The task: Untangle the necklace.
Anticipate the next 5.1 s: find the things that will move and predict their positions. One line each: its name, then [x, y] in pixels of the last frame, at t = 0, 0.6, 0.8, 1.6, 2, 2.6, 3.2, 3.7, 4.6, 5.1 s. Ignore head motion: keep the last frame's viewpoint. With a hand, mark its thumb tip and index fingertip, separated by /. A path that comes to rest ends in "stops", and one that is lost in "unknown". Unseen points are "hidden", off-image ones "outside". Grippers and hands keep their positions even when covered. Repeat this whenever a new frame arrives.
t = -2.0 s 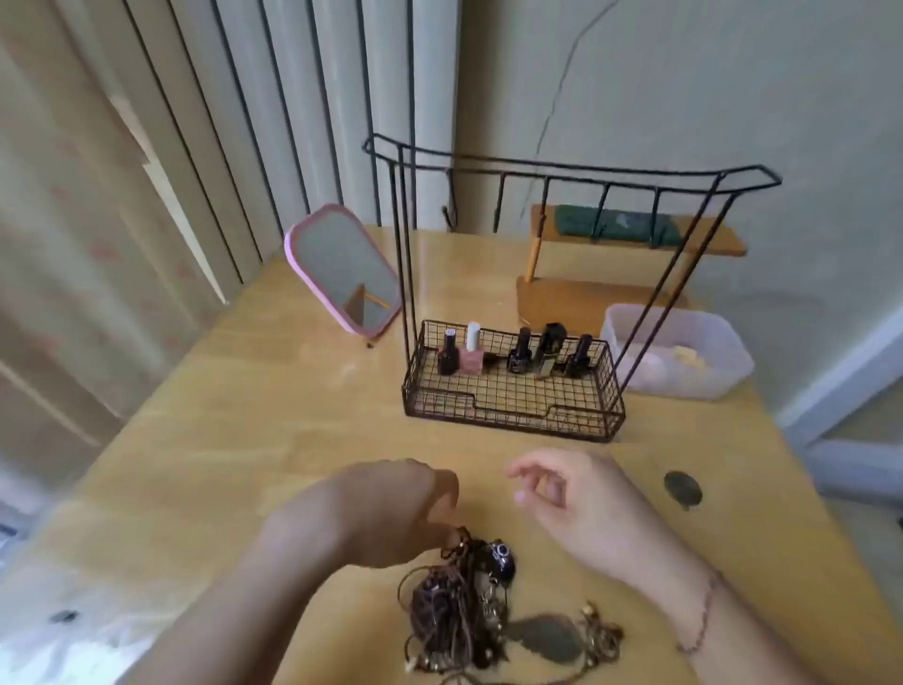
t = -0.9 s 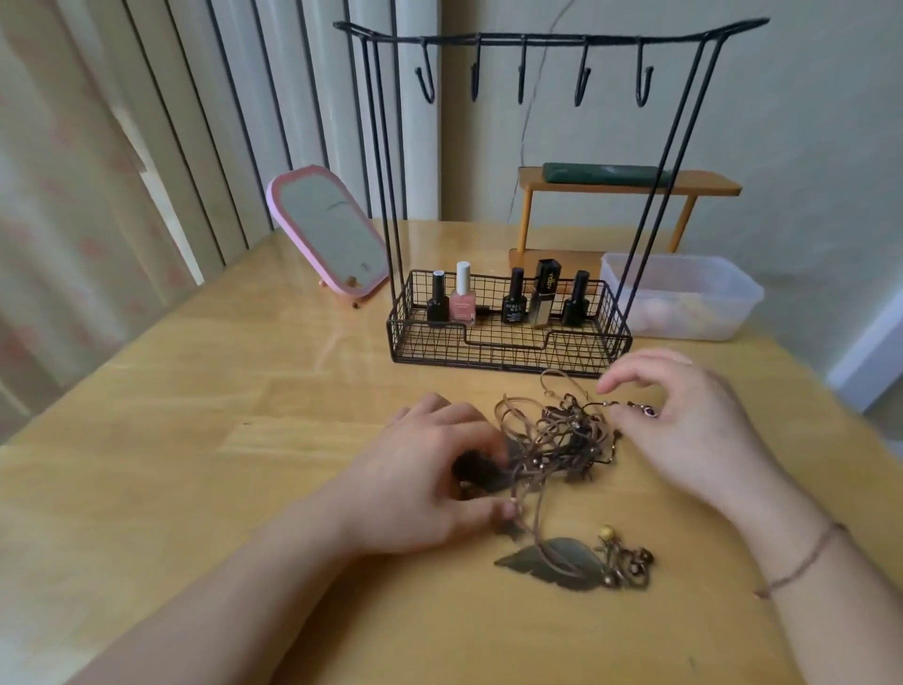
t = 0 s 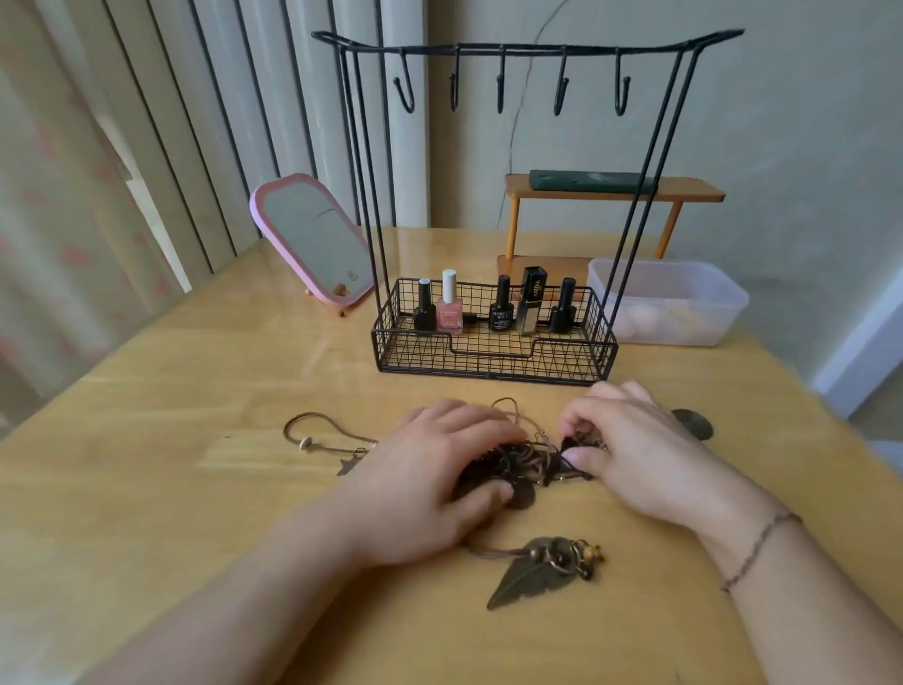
tangled bunch of cord necklaces with pendants: [525, 466] [516, 455] [515, 473] [525, 418] [532, 445] [466, 450] [442, 441] [445, 447] [449, 452] [444, 493]
left hand: [510, 483]/[528, 434] [447, 430]/[465, 412] [530, 461]/[524, 445] [385, 399]/[383, 407] [530, 447]/[535, 411] [425, 381]/[414, 396] [436, 391]/[441, 319] [439, 439]/[451, 322] [480, 433]/[482, 406] [498, 459]/[473, 436]
right hand: [553, 451]/[551, 442] [584, 384]/[567, 373] [559, 386]/[540, 379] [665, 366]/[641, 351] [597, 370]/[571, 368] [593, 384]/[564, 394] [527, 481]/[521, 493] [499, 443]/[498, 406] [505, 417]/[484, 436] [502, 427]/[480, 412]

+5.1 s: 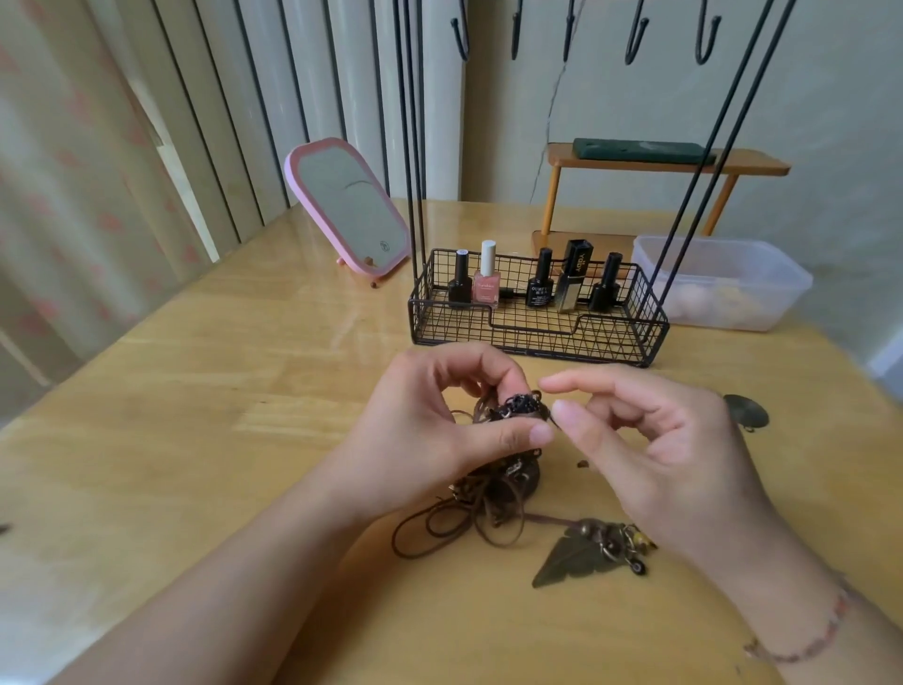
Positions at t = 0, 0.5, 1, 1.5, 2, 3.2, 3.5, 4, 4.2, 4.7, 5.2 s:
tangled bunch of cord necklaces with pendants: [505, 466] [509, 475] [494, 449] [492, 462] [503, 461] [501, 475] [504, 471] [504, 481] [508, 490] [517, 481] [514, 469]
left hand: [554, 435]/[527, 410] [544, 430]/[554, 394] [491, 381]/[511, 362] [500, 391]/[512, 386] [527, 395]/[519, 402] [533, 426]/[528, 432] [526, 412]/[522, 438] [555, 434]/[532, 441] [554, 452]/[530, 454] [541, 444]/[538, 454] [533, 395]/[515, 424]
right hand: [562, 401]/[535, 385] [557, 421]/[548, 436] [569, 443]/[569, 453] [557, 412]/[550, 423] [553, 371]/[544, 390] [546, 384]/[536, 395] [550, 391]/[545, 408] [548, 390]/[543, 408] [543, 392]/[535, 408] [541, 404]/[532, 421] [553, 386]/[537, 390]

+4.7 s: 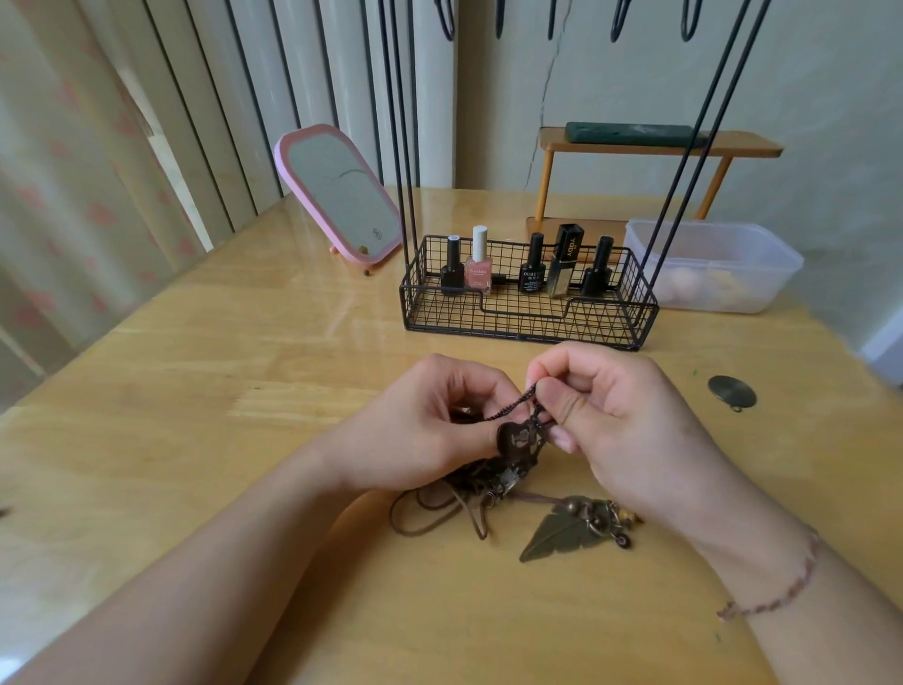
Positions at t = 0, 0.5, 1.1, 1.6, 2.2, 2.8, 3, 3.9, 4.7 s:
tangled bunch of cord necklaces with pendants: [504, 459] [500, 447] [493, 452] [513, 425] [493, 451] [489, 450] [502, 462] stops
left hand: [528, 423]/[525, 433] [518, 374]/[501, 403] [525, 351]/[509, 365] [464, 406]/[520, 401] [536, 388]/[521, 381] [523, 395]/[491, 376] [536, 401]/[501, 383] [529, 394]/[520, 391] [528, 390]/[511, 379]
right hand: [528, 384]/[517, 401] [539, 367]/[523, 370] [552, 354]/[528, 372] [707, 284]/[694, 295] [716, 273]/[619, 356] [519, 394]/[523, 387] [529, 390]/[520, 385] [535, 389]/[525, 394] [544, 372]/[523, 392]

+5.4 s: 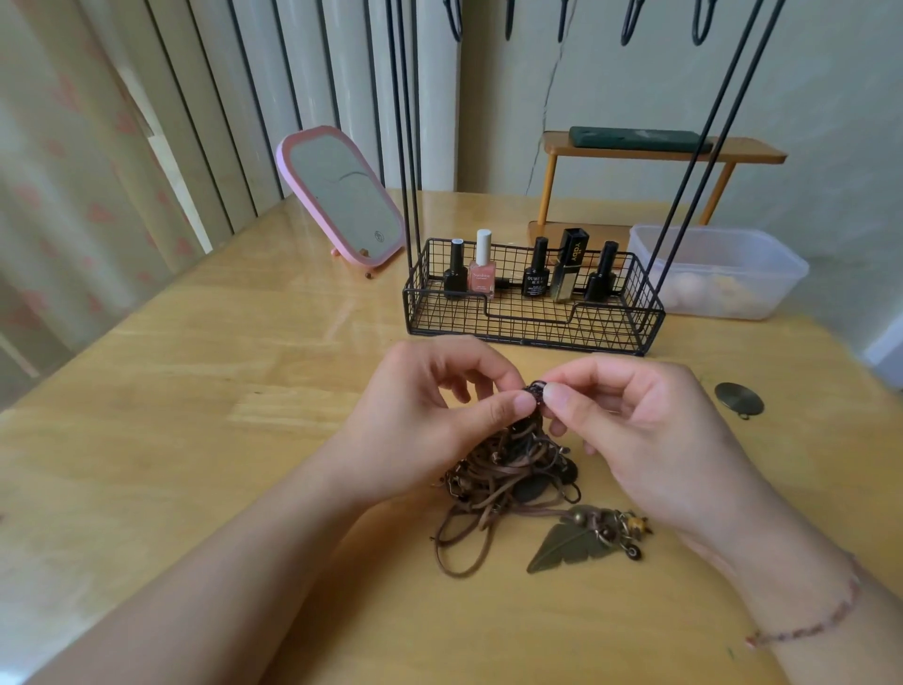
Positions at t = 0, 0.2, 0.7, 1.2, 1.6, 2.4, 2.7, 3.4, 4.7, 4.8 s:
left hand: [534, 402]/[523, 406] [522, 393]/[508, 395] [509, 373]/[511, 371] [512, 372]/[515, 372] [519, 376]/[517, 376] [522, 385]/[527, 384] [528, 398]/[530, 403] [559, 426]/[544, 391] [527, 382]/[531, 386] [527, 379]/[527, 370]
right hand: [542, 389]/[528, 387] [553, 380]/[539, 390] [545, 392]/[535, 389] [519, 421]/[518, 416] [522, 429]/[533, 431] [549, 423]/[553, 443] [571, 412]/[568, 414] [586, 379]/[573, 353] [573, 374]/[573, 347] [565, 377]/[565, 353]

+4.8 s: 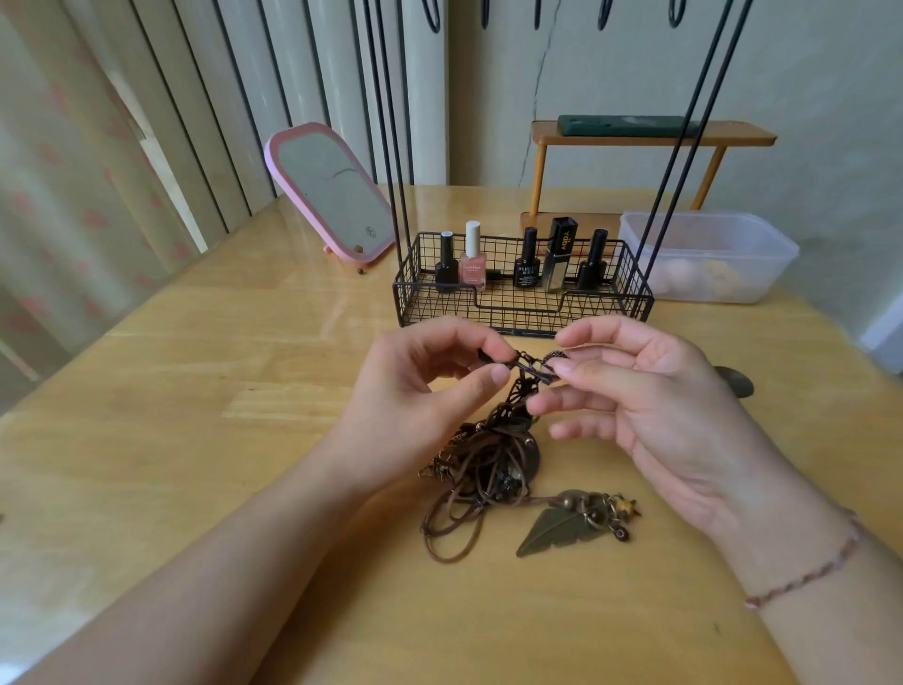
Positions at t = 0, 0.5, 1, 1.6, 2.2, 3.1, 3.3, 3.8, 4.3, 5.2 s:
tangled bunch of cord necklaces with pendants: [491, 455] [493, 457] [519, 448] [516, 478] [506, 459] [491, 464] [491, 470] [492, 479] [491, 479] [474, 452]
left hand: [511, 366]/[511, 358] [488, 363]/[501, 346] [518, 413]/[531, 412] [542, 442]/[529, 448] [534, 401]/[553, 383] [525, 395]/[523, 398] [522, 395]/[525, 386] [528, 412]/[522, 410] [519, 414]/[513, 397] [489, 357]/[492, 363]
right hand: [550, 363]/[550, 340] [508, 370]/[500, 344] [700, 256]/[685, 266] [573, 330]/[555, 316] [578, 350]/[564, 364] [527, 388]/[523, 392] [541, 394]/[522, 396] [529, 396]/[520, 393] [529, 407]/[533, 407] [639, 306]/[642, 300]

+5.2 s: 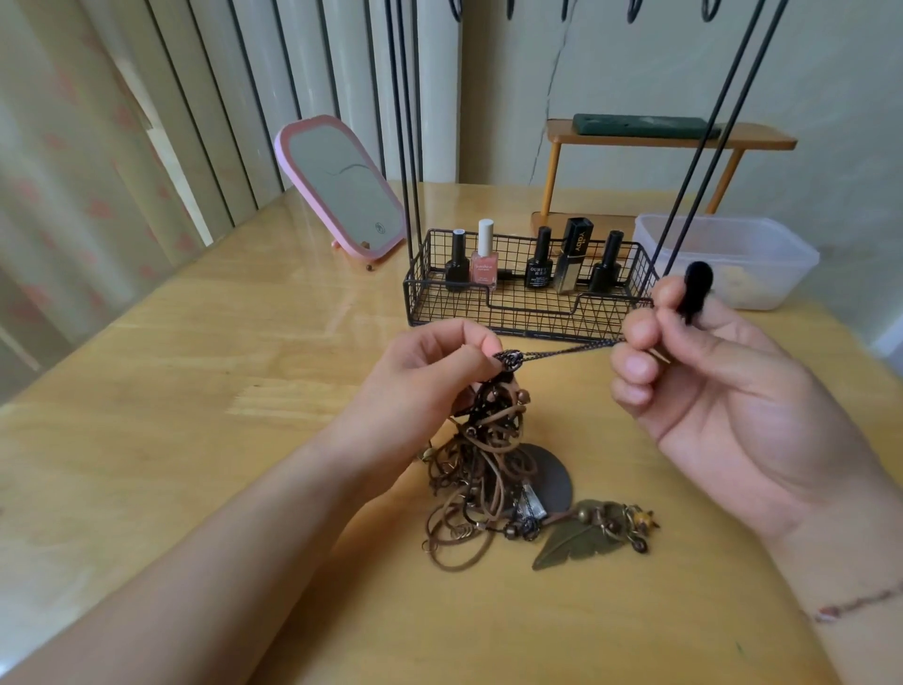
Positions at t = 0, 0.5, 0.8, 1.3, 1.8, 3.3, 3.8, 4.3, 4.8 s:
tangled bunch of cord necklaces with pendants: [491, 459] [495, 464] [495, 465] [497, 466] [502, 485] [490, 469] [494, 478] [499, 485] [503, 483]
left hand: [508, 360]/[511, 367] [519, 386]/[541, 359] [523, 378]/[536, 369] [526, 369]/[535, 361] [554, 421]/[569, 416] [520, 381]/[520, 351] [535, 400]/[522, 353] [538, 421]/[539, 363] [539, 407]/[552, 408]
right hand: [670, 311]/[672, 305] [544, 398]/[545, 384] [583, 374]/[571, 394] [595, 357]/[590, 398] [595, 352]/[578, 367] [578, 371]/[582, 394] [538, 407]/[531, 394] [544, 414]/[543, 416] [553, 432]/[568, 428]

